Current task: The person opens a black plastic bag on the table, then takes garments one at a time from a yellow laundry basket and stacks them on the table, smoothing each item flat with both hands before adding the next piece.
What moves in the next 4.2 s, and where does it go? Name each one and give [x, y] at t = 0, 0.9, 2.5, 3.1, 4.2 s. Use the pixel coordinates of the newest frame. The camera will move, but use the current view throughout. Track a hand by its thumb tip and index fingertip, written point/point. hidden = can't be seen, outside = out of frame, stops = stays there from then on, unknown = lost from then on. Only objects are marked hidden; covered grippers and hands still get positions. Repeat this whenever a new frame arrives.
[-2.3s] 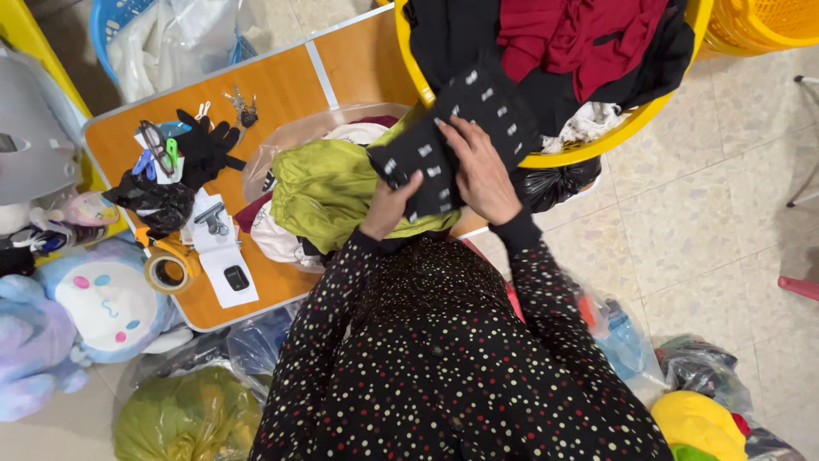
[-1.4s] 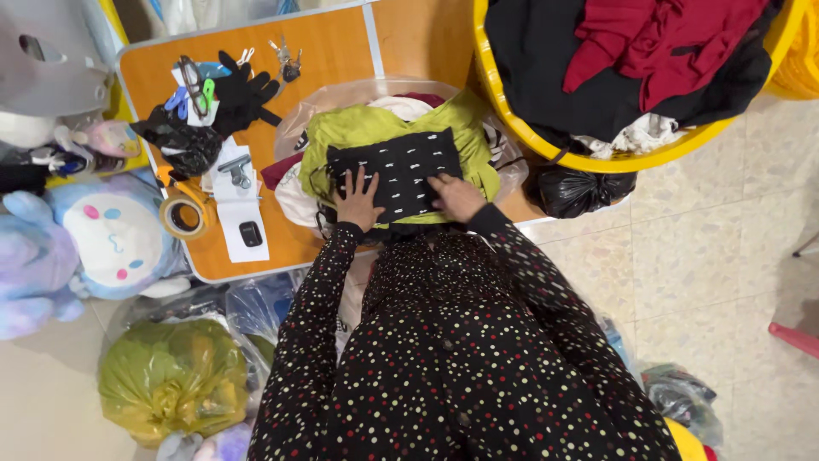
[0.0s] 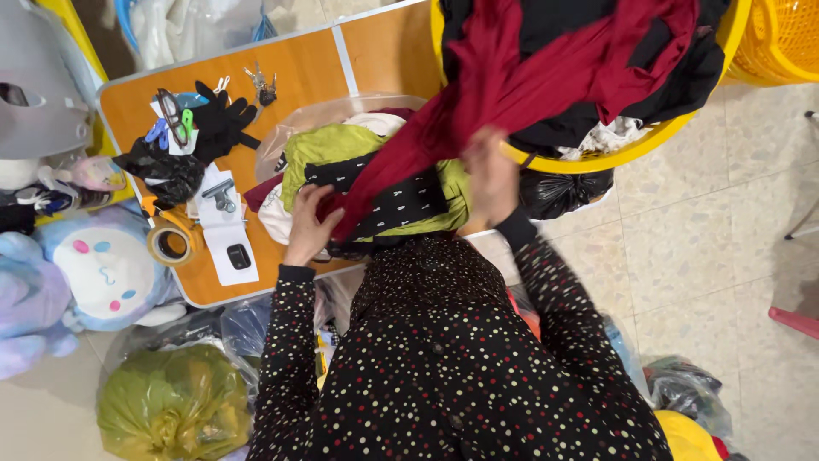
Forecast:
dark red garment: [493, 96] [365, 197] [430, 159] stops
black garment with straps: [569, 58] [569, 58] [552, 77] [438, 158] [378, 198]
left hand: [339, 211]/[340, 195] [348, 206]/[354, 189] [388, 166]/[405, 155] [329, 207]/[321, 185] [328, 190]/[328, 190]
right hand: [476, 148]/[476, 143] [432, 201]/[429, 178] [450, 196]/[441, 192] [539, 122]/[543, 104] [452, 215]/[451, 206]

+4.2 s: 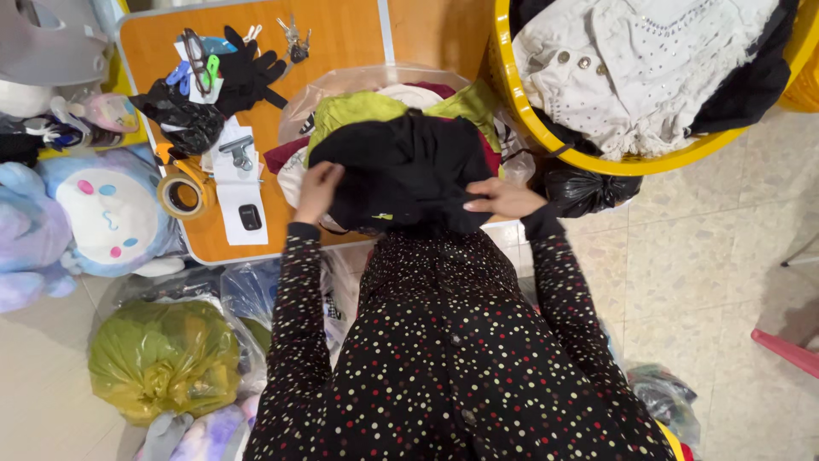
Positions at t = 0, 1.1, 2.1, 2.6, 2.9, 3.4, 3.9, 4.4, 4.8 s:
black garment with straps: [403, 173] [305, 177] stops
white denim shorts: [640, 67] [646, 49] [460, 124] [404, 160] stops
smooth black folded garment: hidden hidden [676, 50] [676, 50] [676, 50] [676, 50] [675, 38] [466, 135] [394, 166]
left hand: [341, 159]/[341, 159] [379, 134]/[372, 114] [378, 153]/[375, 138] [345, 169]/[311, 138] [402, 195]/[380, 144] [390, 181]/[372, 141] [435, 154]/[436, 138] [396, 124]/[428, 126] [346, 167]/[352, 157]
right hand: [463, 201]/[463, 192] [624, 64]/[632, 45] [548, 109]/[561, 104] [487, 168]/[503, 144] [442, 197]/[450, 153] [620, 58]/[656, 31] [638, 42]/[650, 34] [445, 208]/[451, 198] [439, 211]/[423, 190]

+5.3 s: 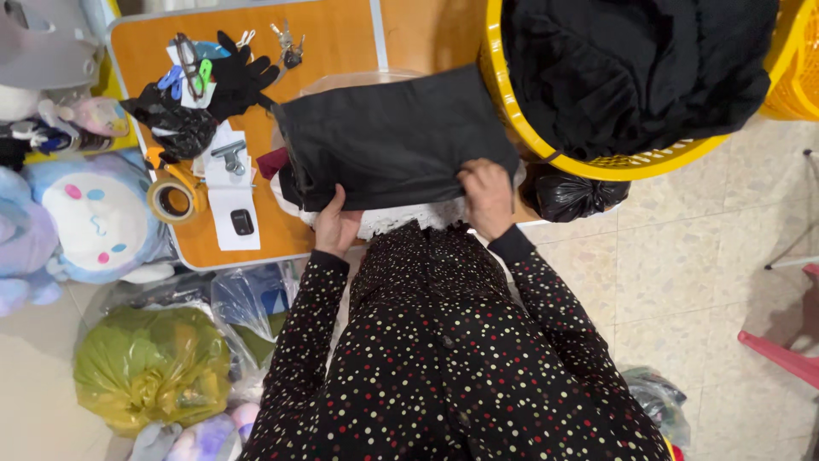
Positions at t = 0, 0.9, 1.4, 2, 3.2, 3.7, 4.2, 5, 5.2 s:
smooth black folded garment: [394, 143] [401, 168] [401, 168] [401, 168] hidden hidden hidden hidden hidden
wrinkled black garment: [630, 70] [629, 70] [499, 108] [371, 194] [401, 167] [356, 144] stops
small black top: hidden hidden [660, 72] [660, 72] [660, 72] [648, 66] [473, 164] [418, 186] [441, 175]
left hand: [340, 182]/[344, 163] [397, 176]/[390, 155] [419, 163]/[426, 153] [333, 179]/[328, 163] [373, 220]/[365, 179] [413, 171]/[413, 159] [400, 172]/[412, 158] [413, 195]/[396, 143] [400, 174]/[402, 148]
right hand: [470, 193]/[462, 177] [641, 87]/[646, 85] [520, 163]/[512, 121] [404, 221]/[392, 205] [468, 185]/[466, 166] [630, 83]/[641, 73] [486, 167]/[471, 135] [440, 171]/[433, 160] [498, 135]/[494, 121]

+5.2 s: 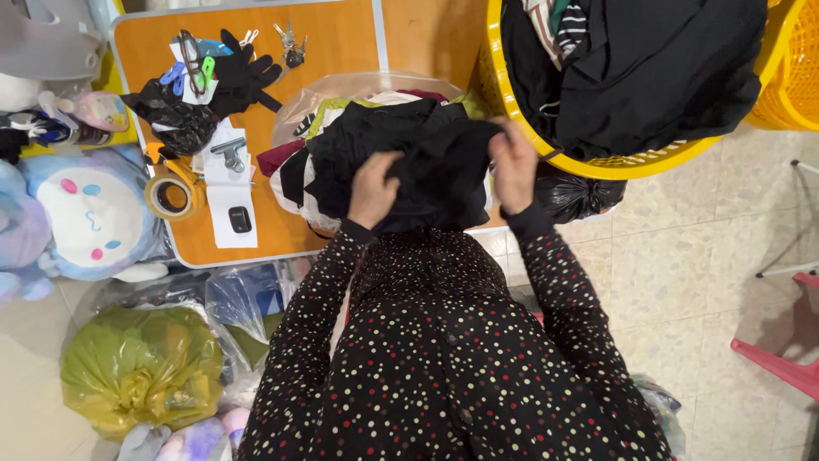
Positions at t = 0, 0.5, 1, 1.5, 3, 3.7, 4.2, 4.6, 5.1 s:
small black top: [438, 173] [403, 171] [358, 162] stops
long black garment: [663, 77] [663, 77] [675, 77] [524, 90] [533, 129] [562, 125] [510, 153] [351, 147] [292, 164]
left hand: [397, 178]/[399, 153] [339, 219]/[357, 195] [395, 205]/[398, 177] [404, 163]/[409, 142] [416, 205]/[419, 177] [448, 195]/[454, 166] [398, 193]/[408, 173] [331, 170]/[339, 151] [219, 167]/[224, 142]
right hand: [494, 140]/[489, 126] [490, 190]/[485, 181] [590, 65]/[630, 40] [443, 216]/[435, 200] [557, 61]/outside [497, 202]/[497, 159] [439, 210]/[425, 198] [427, 192]/[411, 177] [438, 229]/[435, 202]

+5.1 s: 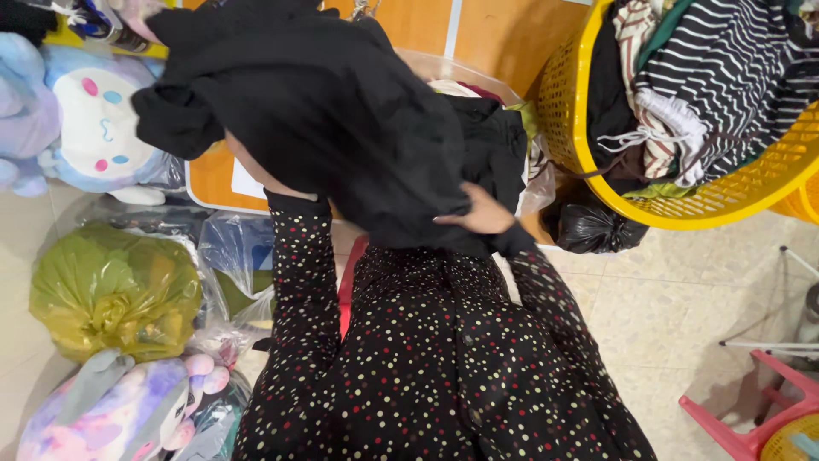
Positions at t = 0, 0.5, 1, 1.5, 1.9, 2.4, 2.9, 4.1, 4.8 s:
long black garment: [333, 122] [651, 256] [422, 163] [384, 91] stops
black and white striped shorts: [723, 90] [723, 90] [723, 90] [723, 90] [723, 90] [742, 106] [618, 170] [520, 159] [520, 159]
dark green shorts: [663, 32] [663, 32] [663, 32] [663, 32] [663, 32] [663, 32] [663, 32] [663, 32] [653, 145]
left hand: [253, 104]/[264, 81] [479, 209]/[480, 182] [362, 153]/[342, 143] [423, 190]/[418, 135] [411, 177]/[407, 122] [412, 163]/[406, 119] [448, 198]/[458, 180] [415, 178]/[417, 135] [463, 180]/[466, 138]
right hand: [449, 224]/[452, 196] [658, 209]/[755, 183] [441, 227]/[435, 177] [486, 188]/[475, 155] [485, 180]/[481, 151] [646, 134]/[665, 112] [529, 223]/[535, 188] [536, 162]/[539, 142] [503, 196]/[506, 170]

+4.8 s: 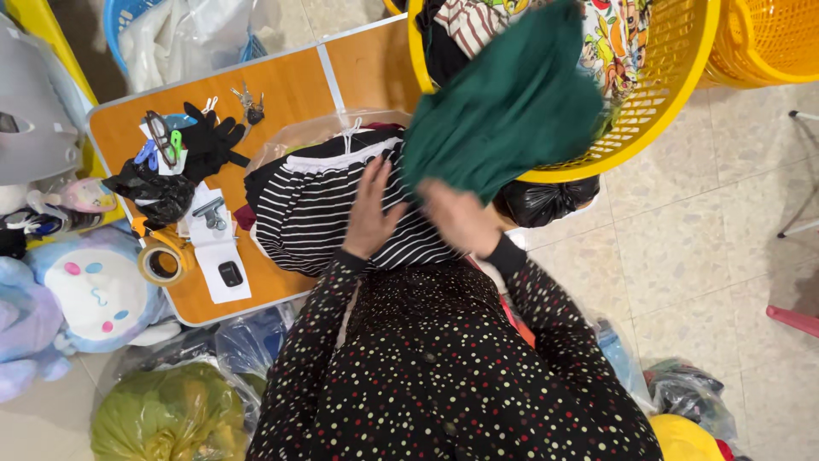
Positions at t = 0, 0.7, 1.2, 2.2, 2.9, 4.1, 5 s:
dark green shorts: [505, 115] [379, 257] [383, 195] [384, 204] stops
cartoon print garment: [612, 45] [612, 45] [612, 45] outside [502, 54] [497, 158] [419, 146]
cream and brown striped garment: [476, 22] [476, 22] [476, 22] [476, 22] [597, 6] [608, 31] [608, 31]
left hand: [401, 203]/[385, 167] [317, 298]/[312, 261] [334, 171]/[323, 161] [348, 206]/[337, 188] [381, 200]/[380, 190] [428, 147]/[439, 134] [438, 203]/[443, 191]
right hand: [435, 203]/[426, 181] [493, 246]/[479, 227] [457, 152]/[467, 131] [601, 40]/[613, 37] [553, 65]/[581, 42] [588, 175]/[587, 169] [544, 146]/[529, 119]

